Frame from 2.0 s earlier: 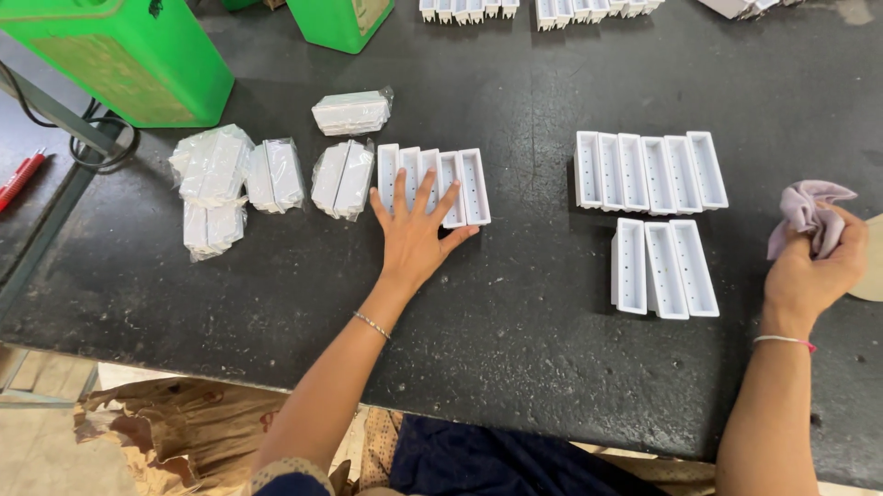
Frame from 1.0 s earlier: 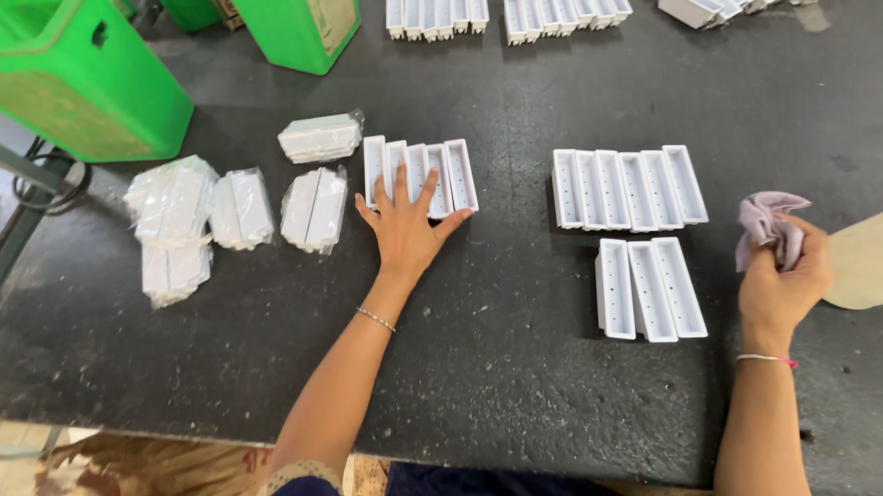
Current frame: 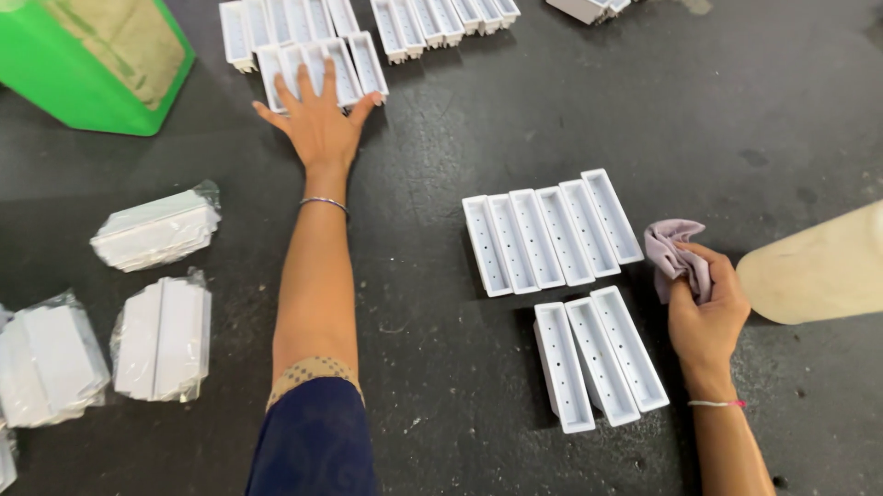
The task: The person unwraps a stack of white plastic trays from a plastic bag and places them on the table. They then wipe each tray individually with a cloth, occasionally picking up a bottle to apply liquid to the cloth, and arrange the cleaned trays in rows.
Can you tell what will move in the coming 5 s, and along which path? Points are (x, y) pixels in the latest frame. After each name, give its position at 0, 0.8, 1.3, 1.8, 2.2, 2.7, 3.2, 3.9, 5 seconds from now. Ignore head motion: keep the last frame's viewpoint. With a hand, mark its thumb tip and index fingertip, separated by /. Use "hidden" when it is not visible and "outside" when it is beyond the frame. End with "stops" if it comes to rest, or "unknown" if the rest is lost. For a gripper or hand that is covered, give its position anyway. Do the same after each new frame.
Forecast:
pale purple cloth: (676, 256) (724, 275) (741, 290) (533, 432) outside outside (440, 483) (793, 271) (714, 249)
row of five white plastic trays: (320, 73) (322, 93) stops
white plastic tray: (563, 366) (563, 366) (527, 404) (445, 437) (455, 428) (450, 427) (436, 437) (435, 446) (399, 79)
left hand: (382, 94)/(326, 53) (550, 336)/(520, 293) outside outside/(341, 487) outside/(327, 471) outside/(327, 476) outside/(328, 481) outside (417, 96)/(417, 101)
right hand: (680, 271)/(683, 246) (726, 294)/(735, 270) (743, 315)/(753, 291) (563, 462)/(548, 434) outside outside outside (786, 287)/(804, 259) (716, 271)/(721, 243)

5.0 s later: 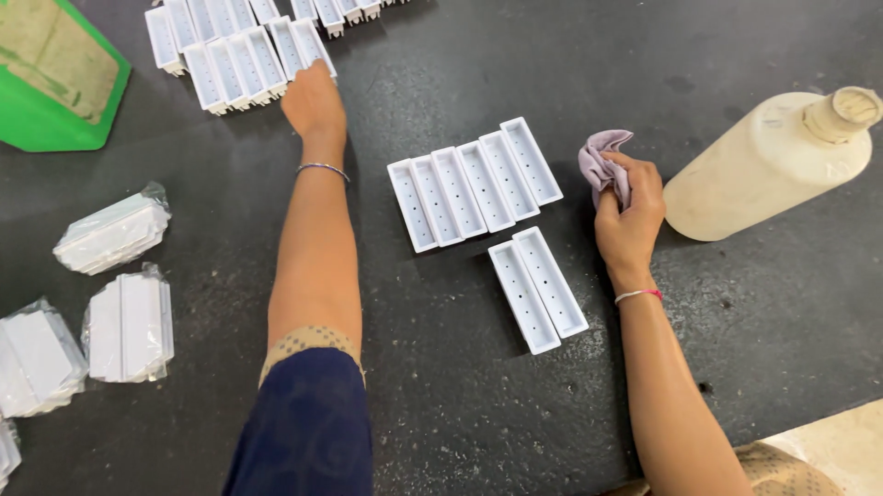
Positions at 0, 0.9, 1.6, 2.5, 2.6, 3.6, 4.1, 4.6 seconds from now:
pale purple cloth: (604, 164) (626, 171) (629, 189) (631, 189) (630, 189) (355, 341) (319, 339) (304, 361)
white plastic tray: (523, 296) (523, 296) (523, 296) (499, 325) (459, 347) (299, 384) (320, 377) (311, 385)
white plastic tray: (549, 282) (549, 282) (549, 282) (529, 325) (490, 345) (356, 388) (363, 381) (357, 386)
right hand: (611, 184)/(607, 156) (633, 197)/(626, 172) (636, 208)/(635, 182) (636, 208)/(636, 182) (635, 206)/(634, 180) (377, 356)/(348, 330) (350, 363)/(318, 337) (330, 390)/(282, 373)

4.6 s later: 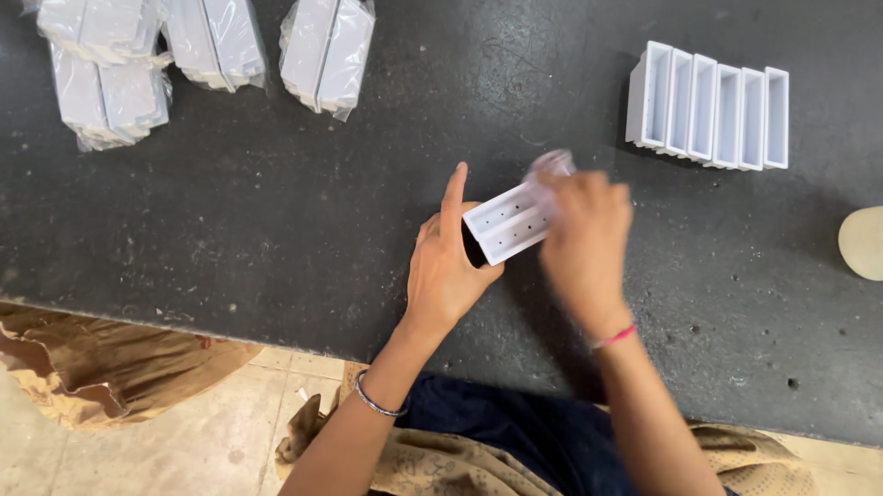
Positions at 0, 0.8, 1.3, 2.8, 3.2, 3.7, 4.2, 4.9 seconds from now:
pale purple cloth: (549, 179) (477, 226) (513, 247) (792, 203) (784, 201) (619, 108) (623, 116) (539, 152)
white plastic tray: (506, 208) (522, 199) (514, 207) (513, 185) (516, 159) (489, 122) (526, 167) (523, 158)
white plastic tray: (520, 233) (542, 220) (536, 229) stops
left hand: (504, 255)/(458, 167) (499, 256)/(451, 167) (501, 259)/(448, 169) (467, 189)/(458, 164) (498, 168)/(484, 147) (477, 60)/(502, 84) (537, 107)/(549, 116) (518, 85)/(542, 97)
right hand: (549, 218)/(525, 179) (500, 263)/(474, 231) (542, 270)/(518, 234) (781, 225)/(796, 201) (774, 211)/(789, 191) (617, 129)/(625, 96) (614, 164)/(635, 115) (568, 193)/(553, 155)

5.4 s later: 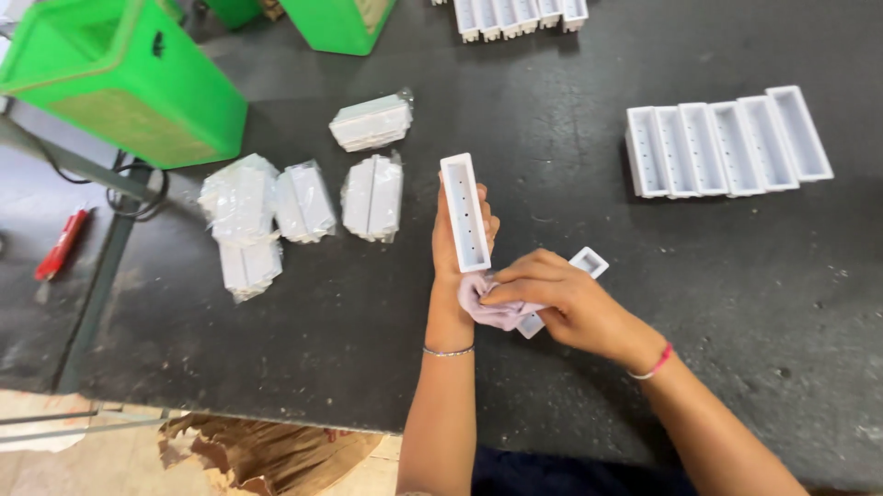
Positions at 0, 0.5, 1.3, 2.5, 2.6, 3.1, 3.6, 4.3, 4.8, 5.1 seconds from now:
pale purple cloth: (493, 302) (580, 195) (553, 201) (609, 180) (610, 179) (617, 179) (628, 174) (726, 157) (674, 166) (614, 179)
white plastic tray: (465, 212) (459, 214) (528, 240) (490, 218) (490, 218) (491, 205) (491, 165) stops
white plastic tray: (563, 292) (563, 292) (563, 292) (563, 292) (563, 292) (563, 292) (563, 292) (542, 221) (545, 215) (513, 247)
left hand: (443, 183)/(474, 183) (430, 177)/(476, 164) (510, 188)/(557, 167) (460, 174)/(488, 148) (460, 175)/(488, 148) (458, 179)/(463, 149) (484, 192)/(462, 181) (553, 252)/(530, 203) (529, 221)/(514, 198) (494, 186)/(526, 191)
right hand: (534, 302)/(496, 287) (605, 222)/(583, 193) (575, 243)/(551, 201) (613, 200)/(612, 168) (614, 199)/(613, 167) (620, 197)/(620, 164) (632, 197)/(631, 163) (720, 176)/(736, 138) (675, 185)/(681, 149) (622, 201)/(620, 166)

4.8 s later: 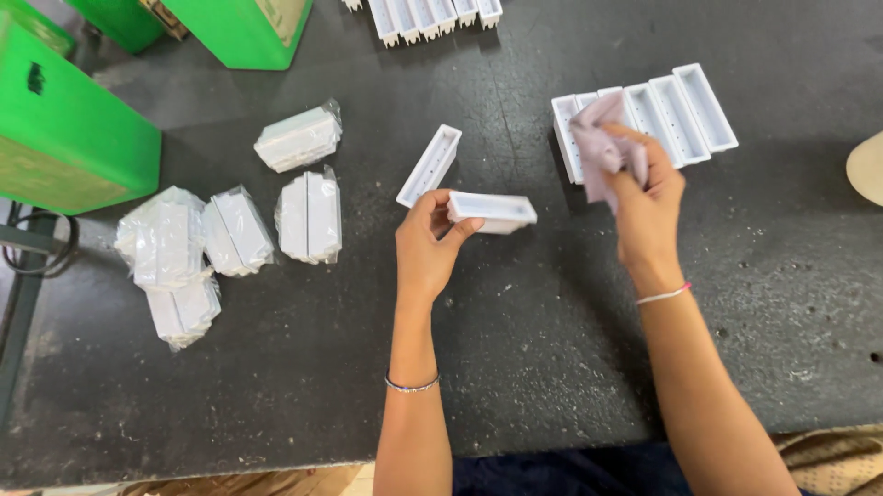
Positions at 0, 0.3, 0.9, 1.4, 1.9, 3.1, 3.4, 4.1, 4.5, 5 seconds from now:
pale purple cloth: (604, 149) (550, 168) (527, 177) (467, 332) (502, 284) (490, 367) (525, 222) (553, 171) (600, 145) (751, 114)
white plastic tray: (491, 211) (465, 247) (486, 250) (437, 238) (419, 242) (445, 239) (442, 235) (507, 206) (451, 183) (454, 191)
left hand: (476, 219)/(458, 198) (436, 189)/(469, 189) (458, 187)/(476, 207) (399, 182)/(428, 189) (376, 185)/(426, 197) (429, 199)/(442, 183) (419, 208)/(432, 194) (479, 203)/(466, 187) (452, 205)/(432, 196) (458, 221)/(416, 182)
right hand: (608, 167)/(608, 132) (561, 188)/(554, 155) (537, 205)/(530, 170) (504, 316)/(465, 324) (541, 280)/(495, 280) (530, 345)/(488, 359) (550, 244)/(523, 221) (579, 193)/(553, 168) (628, 173)/(607, 141) (744, 137)/(752, 108)

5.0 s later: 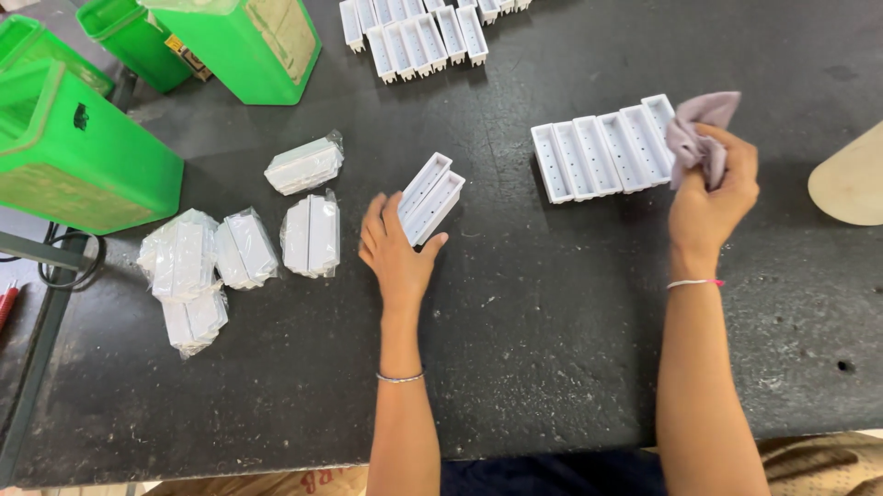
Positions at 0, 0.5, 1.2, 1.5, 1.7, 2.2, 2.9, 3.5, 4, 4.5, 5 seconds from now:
pale purple cloth: (700, 135) (733, 140) (742, 136) (738, 138) (734, 136) (731, 132) (744, 131) (730, 143) (733, 140) (734, 136) (712, 133)
white plastic tray: (421, 192) (434, 180) (441, 175) (437, 174) (450, 152) (516, 44) (502, 35) stops
white plastic tray: (436, 208) (454, 189) (456, 191) (453, 190) (468, 165) (537, 44) (521, 31) stops
white plastic tray: (550, 163) (550, 163) (550, 163) (550, 163) (550, 163) (550, 163) (550, 163) (544, 167) (544, 164) (519, 203) (501, 194)
white plastic tray: (574, 160) (574, 160) (574, 160) (574, 160) (574, 160) (574, 160) (574, 160) (574, 160) (561, 169) (531, 217) (531, 217)
left hand: (442, 236)/(403, 200) (453, 215)/(430, 179) (458, 228)/(441, 189) (442, 231)/(444, 203) (450, 203)/(456, 179) (542, 73)/(535, 53) (561, 91)/(537, 68) (559, 207)/(545, 192) (541, 210)/(556, 199) (477, 239)/(486, 212) (477, 219)/(481, 210)
right hand: (696, 156)/(699, 130) (727, 157)/(738, 133) (733, 147)/(748, 131) (728, 148)/(743, 130) (723, 148)/(739, 129) (719, 144)/(734, 125) (734, 141)/(748, 123) (723, 155)/(737, 136) (725, 153)/(739, 134) (723, 149)/(736, 130) (703, 143)/(714, 127)

